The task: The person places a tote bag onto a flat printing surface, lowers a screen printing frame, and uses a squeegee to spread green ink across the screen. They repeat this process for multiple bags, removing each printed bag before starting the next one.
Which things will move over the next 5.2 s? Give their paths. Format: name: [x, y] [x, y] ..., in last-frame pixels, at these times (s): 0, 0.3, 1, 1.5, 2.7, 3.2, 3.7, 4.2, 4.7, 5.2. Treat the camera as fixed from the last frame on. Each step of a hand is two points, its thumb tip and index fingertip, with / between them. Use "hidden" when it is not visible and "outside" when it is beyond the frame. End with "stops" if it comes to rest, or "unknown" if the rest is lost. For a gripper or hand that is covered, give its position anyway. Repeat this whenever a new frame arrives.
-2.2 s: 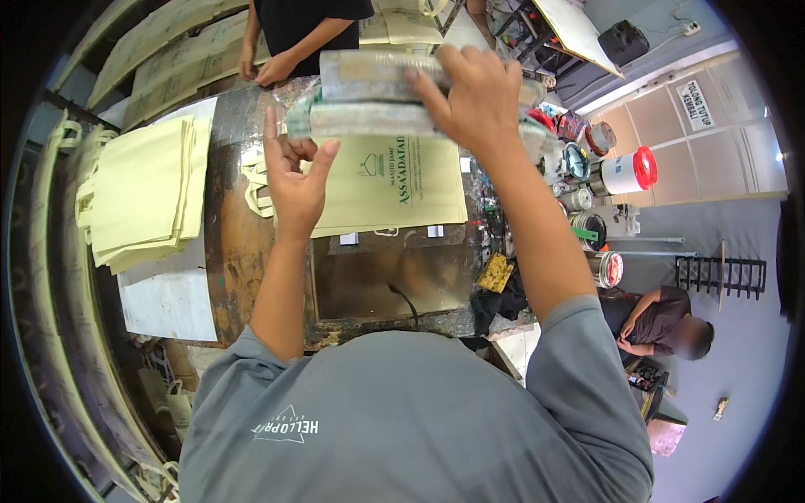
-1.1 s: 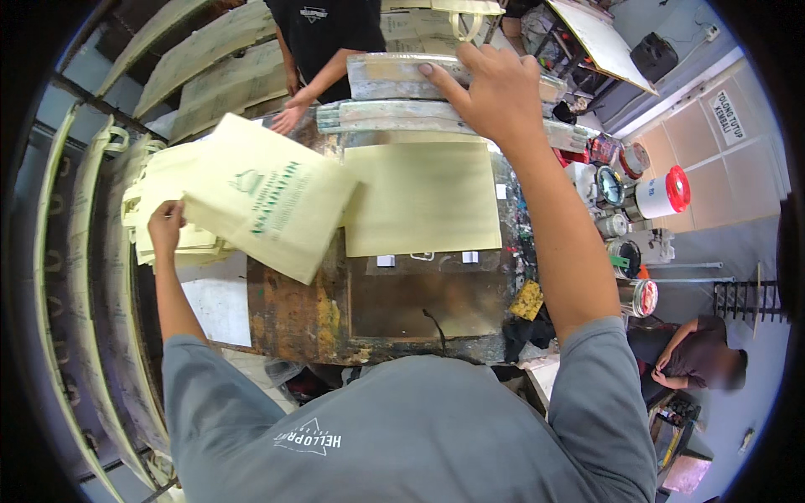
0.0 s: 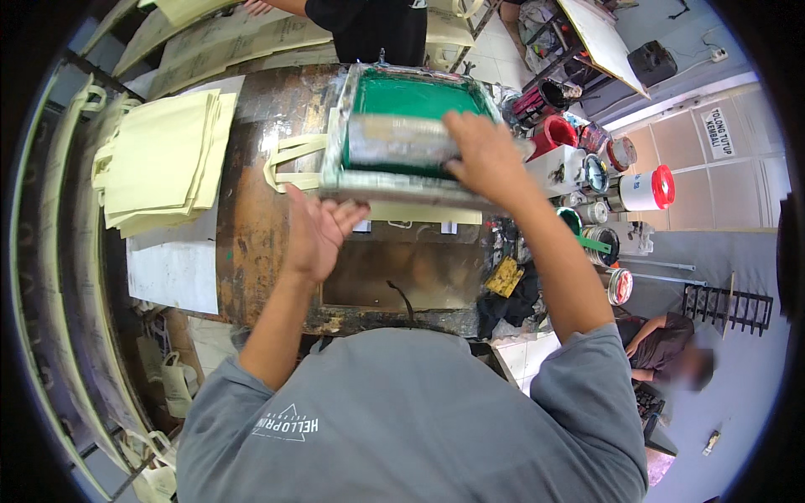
screen printing frame with green ink: [413, 136] [414, 151] [412, 158] [413, 153] [413, 153] [413, 153] [425, 104] [408, 80] [427, 87] [414, 87]
wooden squeegee: [430, 142] [424, 178] [412, 97] [412, 86] [411, 202] [415, 213] [439, 57] [432, 35] [446, 55] [431, 51]
pale yellow tote bag: [396, 211] [396, 211] [396, 211] [396, 211] [396, 211] [396, 211] [396, 211] [321, 133] [138, 152] hidden
left hand: [277, 182]/[328, 181] [308, 215]/[341, 218] [316, 227]/[346, 247] [412, 85]/[396, 64] [401, 215]/[377, 179] [353, 251]/[327, 214] [337, 203]/[302, 189] [270, 131]/[266, 124] [160, 141]/[155, 154] [200, 181]/[188, 177]
right hand: [444, 158]/[447, 121] [438, 198]/[438, 165] [425, 106]/[420, 86] [429, 94]/[422, 83] [429, 213]/[428, 188] [434, 226]/[429, 205] [445, 56]/[480, 51] [458, 36]/[490, 38] [481, 57]/[508, 53] [473, 50]/[499, 53]

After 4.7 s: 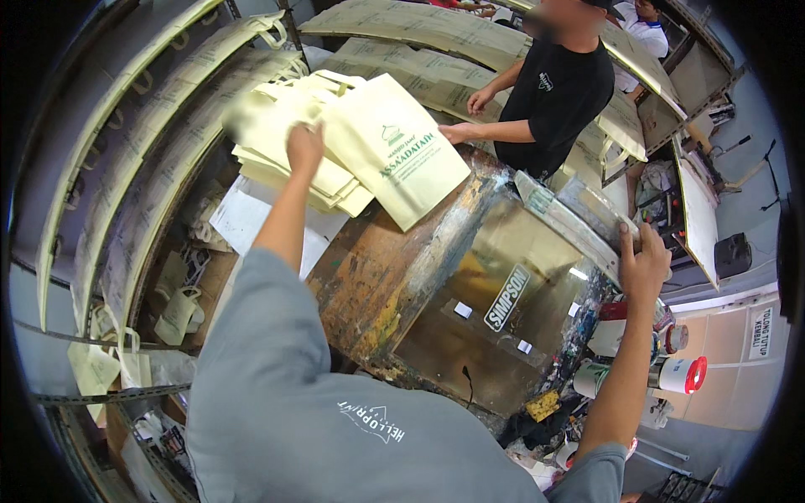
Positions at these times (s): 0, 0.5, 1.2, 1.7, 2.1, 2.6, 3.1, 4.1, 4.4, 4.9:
screen printing frame with green ink: [566, 226] [559, 222] [561, 229] [562, 236] [565, 241] [563, 238] [567, 241] [553, 241] [553, 236] [569, 222]
pale yellow tote bag: [392, 148] [660, 44] [660, 44] [660, 44] [660, 44] hidden hidden hidden hidden hidden
bunch of pale yellow tote bags: hidden [316, 137] [318, 139] [315, 134] [315, 136] [311, 136] [312, 137] [310, 135] [294, 117] [407, 207]
left hand: [326, 125]/[312, 132] [338, 185]/[329, 173] [331, 175]/[330, 176] [332, 174]/[333, 172] [322, 172]/[323, 172] [331, 188]/[324, 184] [331, 190]/[328, 184] [326, 176]/[326, 179] [294, 135]/[287, 136] [455, 257]/[454, 255]
right hand: [621, 230]/[637, 232] [620, 223]/[632, 231] [611, 227]/[626, 233] [606, 231]/[620, 242] [604, 230]/[620, 243] [604, 230]/[618, 235] [608, 231]/[622, 238] [597, 231]/[612, 235] [597, 220]/[611, 226] [611, 207]/[623, 211]

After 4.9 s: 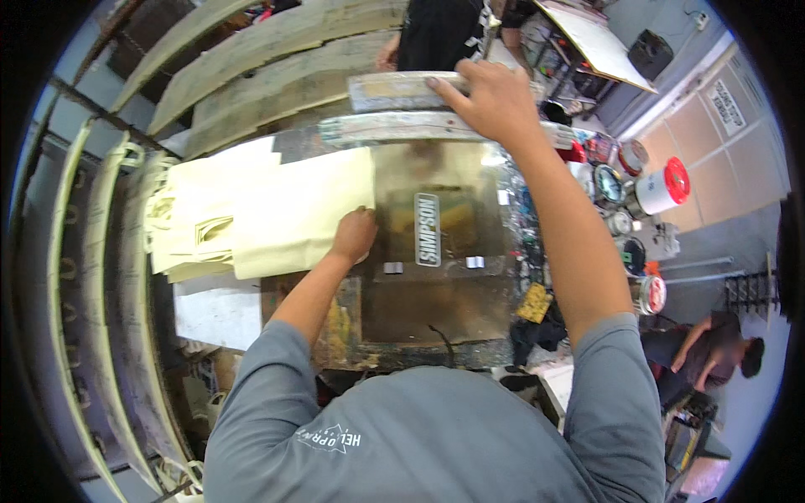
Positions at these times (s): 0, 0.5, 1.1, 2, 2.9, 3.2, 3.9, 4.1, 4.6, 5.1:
screen printing frame with green ink: [434, 127] [441, 135] [446, 122] [423, 118] [437, 132] [435, 125] [434, 130] [433, 132] [435, 121] [434, 175]
wooden squeegee: [434, 91] [445, 95] [446, 83] [431, 94] [439, 90] [441, 85] [437, 90] [434, 97] [439, 85] [447, 138]
bunch of pale yellow tote bags: [302, 211] [423, 213] [426, 216] [426, 216] [429, 224] [426, 225] [431, 217] [424, 217] [427, 215] hidden
left hand: [368, 225]/[368, 223] [501, 228]/[497, 227] [446, 193]/[442, 152] [371, 271]/[373, 239] [403, 168]/[400, 149] [394, 170]/[388, 156] [371, 216]/[355, 217] [366, 220]/[351, 220] [369, 214]/[351, 213] [285, 180]/[357, 181]
right hand: [436, 86]/[464, 79] [434, 90]/[462, 84] [438, 69]/[468, 74] [434, 68]/[473, 83] [438, 87]/[471, 87] [435, 77]/[468, 74] [442, 89]/[479, 93] [432, 88]/[462, 76] [437, 79]/[465, 67] [450, 149]/[472, 125]

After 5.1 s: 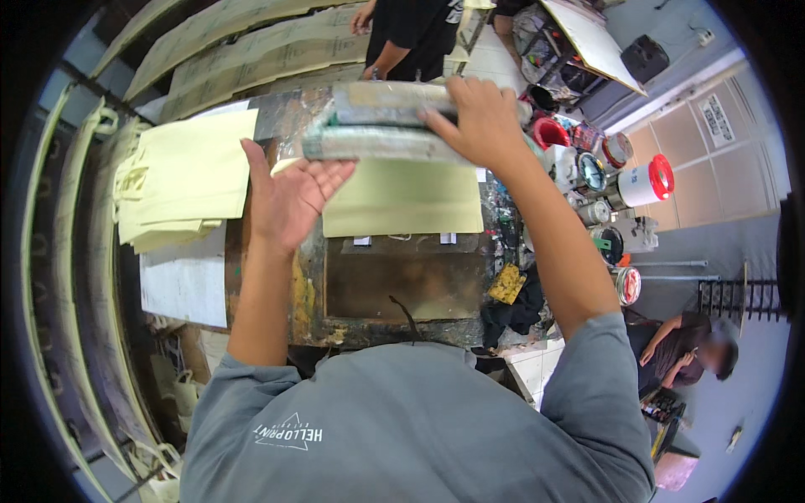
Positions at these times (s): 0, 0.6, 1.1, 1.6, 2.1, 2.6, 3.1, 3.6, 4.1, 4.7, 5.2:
screen printing frame with green ink: [409, 141] [404, 162] [398, 134] [393, 123] [406, 125] [409, 161] stops
wooden squeegee: [425, 103] [415, 182] [412, 105] [407, 93] [419, 93] [413, 204] [409, 130] [399, 110] [405, 145] [409, 214] [412, 228]
left hand: [250, 141]/[327, 145] [308, 229]/[346, 232] [359, 227]/[348, 191] [344, 238]/[360, 218] [373, 228]/[353, 175] [313, 233]/[358, 240] [315, 238]/[356, 246] [400, 116]/[374, 108] [399, 149]/[372, 143] [399, 223]/[376, 210] [349, 265]/[329, 234]
right hand: [428, 114]/[453, 92] [443, 199]/[443, 168] [409, 132]/[450, 106] [405, 112]/[451, 93] [403, 110]/[447, 94] [434, 218]/[435, 190] [425, 142]/[423, 122] [421, 128]/[418, 104] [425, 156]/[422, 139] [429, 226]/[427, 208] [411, 249]/[430, 224]

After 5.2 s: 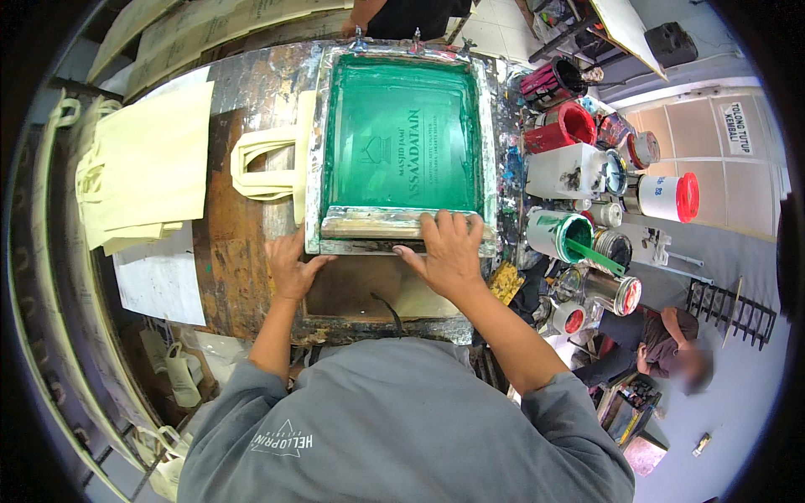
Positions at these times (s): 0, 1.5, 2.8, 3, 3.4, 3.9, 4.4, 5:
screen printing frame with green ink: [402, 146] [404, 74] [408, 62] [395, 128] [401, 141] [404, 148] stops
wooden squeegee: [402, 225] [428, 31] [439, 14] [412, 107] [404, 209] [405, 89] [405, 66] [400, 155]
pale yellow tote bag: [299, 161] [192, 150] outside hidden hidden hidden hidden hidden
left hand: [330, 257]/[306, 223] [188, 191]/[169, 188] [420, 217]/[404, 163] [244, 193]/[310, 150] [288, 230]/[333, 225] [294, 230]/[343, 259] [392, 71]/[363, 61] [384, 164]/[353, 155]
right hand: [402, 249]/[425, 221] [432, 37]/[496, 40] [427, 21]/[489, 26] [446, 130]/[470, 94] [432, 224]/[434, 199] [422, 103]/[421, 80] [427, 73]/[423, 62] [423, 156]/[418, 148]

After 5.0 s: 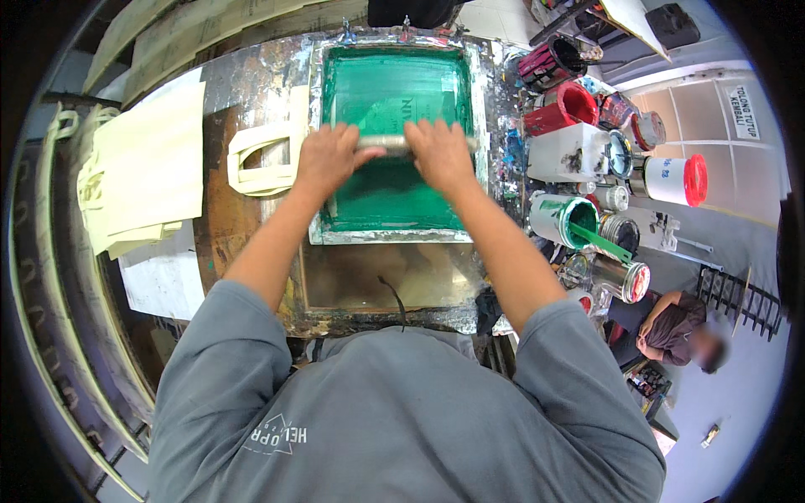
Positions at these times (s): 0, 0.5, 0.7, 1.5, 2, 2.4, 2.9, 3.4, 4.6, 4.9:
screen printing frame with green ink: [396, 138] [396, 138] [396, 138] [366, 82] [383, 80] [400, 61] [370, 49] [391, 135] [397, 138] [397, 138]
wooden squeegee: [394, 145] [398, 219] [395, 218] [386, 22] [394, 31] [411, 11] [381, 7] [399, 190] [397, 93] [394, 151]
pale yellow tote bag: [293, 151] [293, 151] [293, 151] [378, 157] [314, 166] [182, 145] [182, 145] [182, 145] hidden hidden
left hand: [378, 155]/[346, 148] [350, 243]/[308, 200] [333, 243]/[305, 205] [305, 196]/[292, 199] [213, 142]/[209, 142] [279, 184]/[261, 149] [426, 232]/[398, 155] [273, 227]/[330, 219] [382, 97]/[348, 90] [384, 162]/[349, 154]
right hand: [418, 145]/[412, 137] [415, 229]/[414, 213] [405, 236]/[414, 216] [398, 34]/[468, 25] [411, 26]/[480, 33] [405, 3]/[478, 12] outside/[472, 14] [426, 206]/[428, 174] [417, 105]/[412, 82] [420, 164]/[413, 141]

